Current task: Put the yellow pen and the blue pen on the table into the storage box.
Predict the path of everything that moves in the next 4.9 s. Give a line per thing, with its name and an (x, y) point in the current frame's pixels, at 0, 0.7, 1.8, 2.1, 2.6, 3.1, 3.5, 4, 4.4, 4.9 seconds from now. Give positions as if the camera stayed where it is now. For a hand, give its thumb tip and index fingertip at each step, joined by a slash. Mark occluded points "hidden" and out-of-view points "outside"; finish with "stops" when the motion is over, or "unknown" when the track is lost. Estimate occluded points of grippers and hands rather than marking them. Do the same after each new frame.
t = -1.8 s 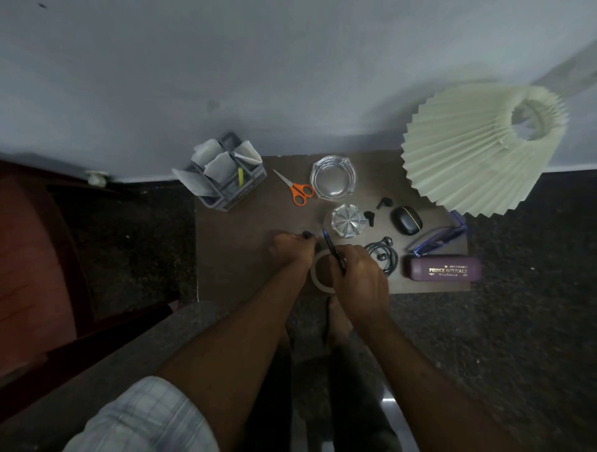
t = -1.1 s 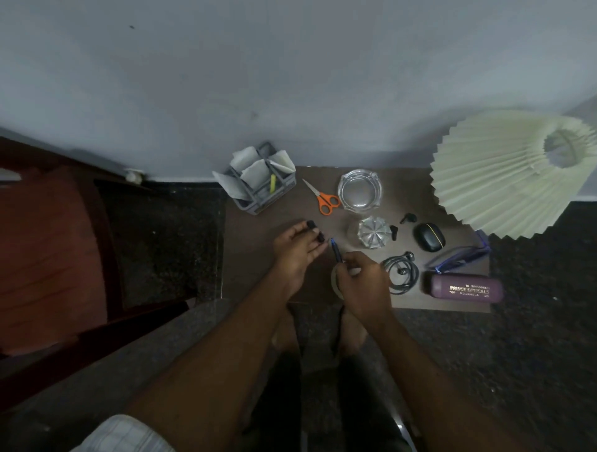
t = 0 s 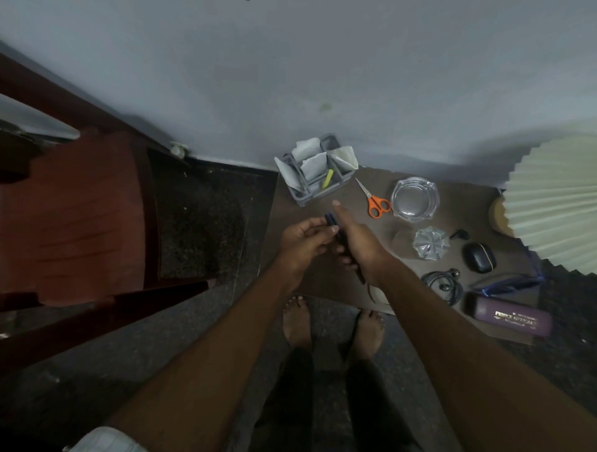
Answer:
blue pen: (345, 244) (336, 224) (330, 155) (328, 162) (320, 174) (329, 182) stops
blue pen cap: (332, 222) (320, 195) (327, 93) (322, 112) (304, 145) (326, 142) stops
left hand: (336, 233)/(336, 225) (332, 218)/(331, 208) (322, 197)/(322, 185) (317, 204)/(314, 193) (318, 225)/(319, 217) (319, 235)/(320, 227) (302, 218)/(294, 210) (315, 199)/(299, 175) (314, 200)/(300, 178) (309, 201)/(299, 183)
right hand: (333, 202)/(330, 235) (324, 194)/(324, 217) (332, 144)/(337, 135) (330, 154)/(336, 153) (321, 173)/(324, 168) (334, 176)/(335, 169) (352, 169)/(368, 160) (348, 154)/(341, 158) (345, 157)/(334, 164) (345, 185)/(338, 179)

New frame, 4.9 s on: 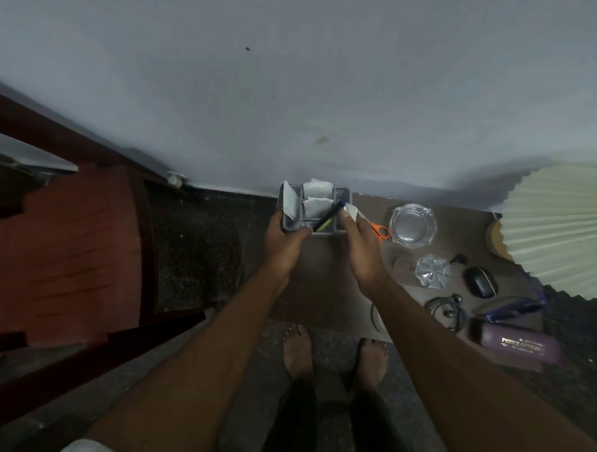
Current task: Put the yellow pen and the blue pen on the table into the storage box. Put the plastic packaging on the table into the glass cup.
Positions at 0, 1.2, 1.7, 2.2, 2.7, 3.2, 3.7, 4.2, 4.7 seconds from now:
clear glass cup: (429, 271) (429, 271) (429, 271) (427, 272) (427, 277) (437, 279) (439, 241) (441, 223) (431, 217)
left hand: (309, 232)/(298, 213) (323, 266)/(312, 254) (404, 264)/(409, 261) (424, 252)/(420, 262) (429, 258)/(429, 269) (443, 268)/(442, 258) (439, 249)/(430, 221) (427, 248)/(425, 211) (418, 215)/(420, 207)
right hand: (344, 216)/(336, 209) (376, 229)/(378, 225) (454, 244)/(453, 236) (449, 248)/(430, 257) (438, 256)/(428, 265) (441, 258)/(447, 245) (431, 258)/(450, 226) (431, 243)/(462, 210) (447, 220)/(449, 204)

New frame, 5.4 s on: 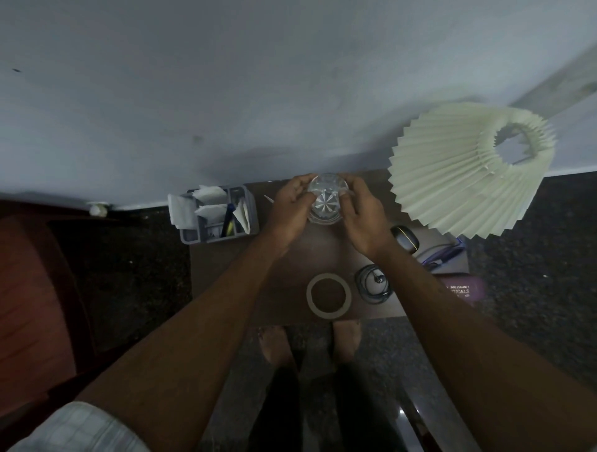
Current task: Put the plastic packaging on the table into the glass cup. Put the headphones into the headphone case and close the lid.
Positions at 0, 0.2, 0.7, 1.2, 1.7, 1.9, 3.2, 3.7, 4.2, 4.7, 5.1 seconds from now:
black earbud case with yellow interior: (405, 240) (405, 240) (405, 240) (405, 240) (405, 240) (405, 240) (401, 238) (383, 252) (337, 253) (333, 261) (333, 264)
left hand: (311, 197)/(316, 184) (312, 191)/(317, 184) (314, 183)/(321, 189) (309, 195)/(312, 195) (316, 240)/(315, 228) (336, 259)/(333, 247) (392, 246)/(399, 240) (381, 250)/(378, 238) (331, 261)/(332, 247) (329, 276)/(325, 247) (329, 284)/(323, 254)
right hand: (344, 191)/(337, 182) (342, 188)/(339, 182) (339, 187)/(331, 196) (343, 192)/(340, 191) (357, 225)/(359, 219) (364, 244)/(366, 232) (400, 252)/(408, 236) (377, 267)/(384, 236) (335, 261)/(334, 244) (341, 245)/(339, 248) (349, 242)/(349, 255)

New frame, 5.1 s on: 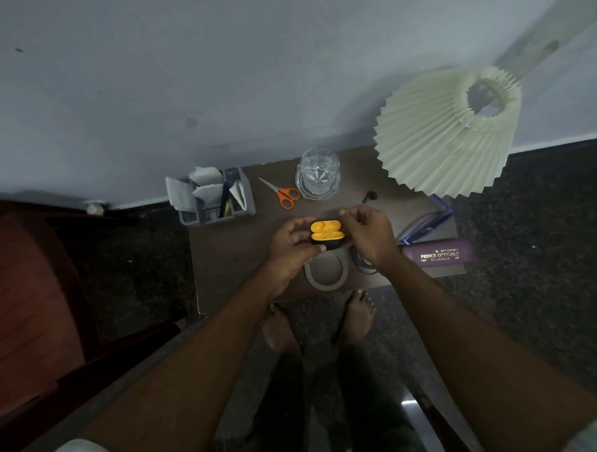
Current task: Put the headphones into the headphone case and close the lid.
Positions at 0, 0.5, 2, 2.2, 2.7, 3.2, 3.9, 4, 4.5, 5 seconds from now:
black earbud case with yellow interior: (327, 233) (330, 231) (332, 224) (327, 222) (324, 222) (327, 220) (334, 232) (333, 231) (334, 226) (344, 219)
black wireless earbud: (370, 196) (372, 195) (355, 202) (339, 208) (333, 216) (337, 219) (341, 233) (341, 232) (342, 228) hidden
black wireless earbud: (377, 194) (377, 194) (377, 194) (377, 194) (377, 194) (377, 194) (377, 194) (377, 194) (379, 181) (411, 179)
left hand: (325, 252)/(318, 225) (325, 249)/(316, 224) (328, 244)/(320, 217) (325, 241)/(316, 213) (324, 241)/(313, 213) (331, 239)/(317, 212) (332, 249)/(322, 225) (331, 248)/(322, 223) (331, 244)/(321, 219) (343, 238)/(333, 212)
right hand: (341, 211)/(342, 224) (365, 199)/(369, 198) (355, 208)/(357, 201) (341, 215)/(342, 207) (331, 222)/(335, 217) (335, 223)/(340, 217) (368, 212)/(369, 210) (366, 213)/(365, 207) (360, 210)/(358, 207) (355, 218)/(358, 210)

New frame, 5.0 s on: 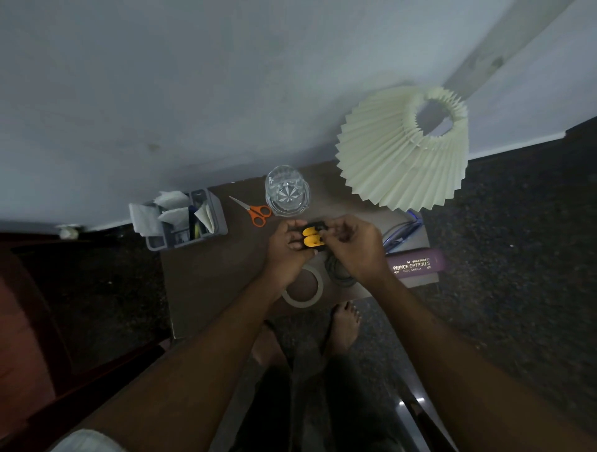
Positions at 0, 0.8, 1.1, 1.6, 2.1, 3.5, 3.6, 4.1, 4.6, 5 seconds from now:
black earbud case with yellow interior: (314, 236) (324, 241) (325, 242) (331, 243) (328, 243) (333, 191) stops
black wireless earbud: (323, 228) (323, 243) (321, 249) (324, 246) hidden hidden hidden hidden hidden hidden
left hand: (314, 255)/(303, 229) (321, 259)/(315, 234) (321, 260)/(314, 235) (326, 262)/(317, 234) (322, 254)/(313, 237) (343, 213)/(328, 194) (342, 212)/(329, 193) (336, 222)/(328, 205) (314, 283)/(318, 274) (305, 337)/(307, 328)
right hand: (324, 234)/(326, 226) (327, 250)/(333, 245) (326, 251)/(331, 248) (347, 221)/(340, 232) (338, 237)/(334, 234) (342, 192)/(347, 192) (343, 193)/(344, 193) (344, 204)/(344, 207) (336, 265)/(336, 258) (349, 314)/(348, 310)

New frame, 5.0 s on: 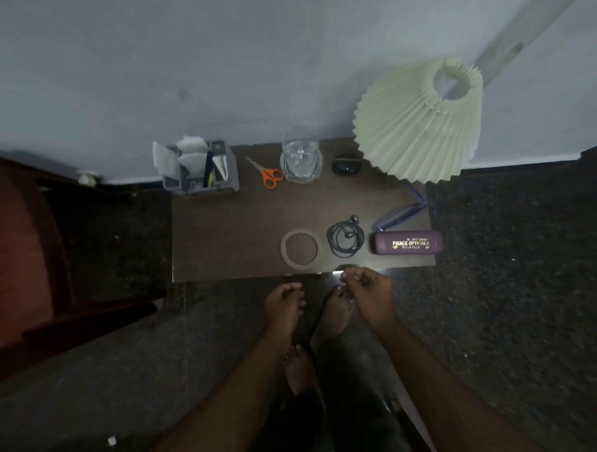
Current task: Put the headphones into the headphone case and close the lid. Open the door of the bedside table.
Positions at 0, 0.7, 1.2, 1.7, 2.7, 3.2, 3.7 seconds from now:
brown wooden cabinet door: hidden (246, 282) (249, 280) (249, 290) (249, 327) (234, 361) (224, 359)
brown wooden cabinet door: hidden (370, 274) (366, 277) (367, 284) (370, 332) (382, 352) (409, 353)
left hand: (299, 295)/(302, 287) (286, 277)/(290, 281) (285, 273)/(289, 276) (288, 273)/(292, 277) (289, 319)/(282, 316) (248, 374)/(236, 362) (240, 387)/(221, 374)
right hand: (345, 277)/(344, 274) (316, 274)/(317, 278) (318, 273)/(317, 273) (314, 276)/(317, 280) (323, 328)/(333, 326) (361, 368)/(362, 354) (392, 378)/(397, 357)

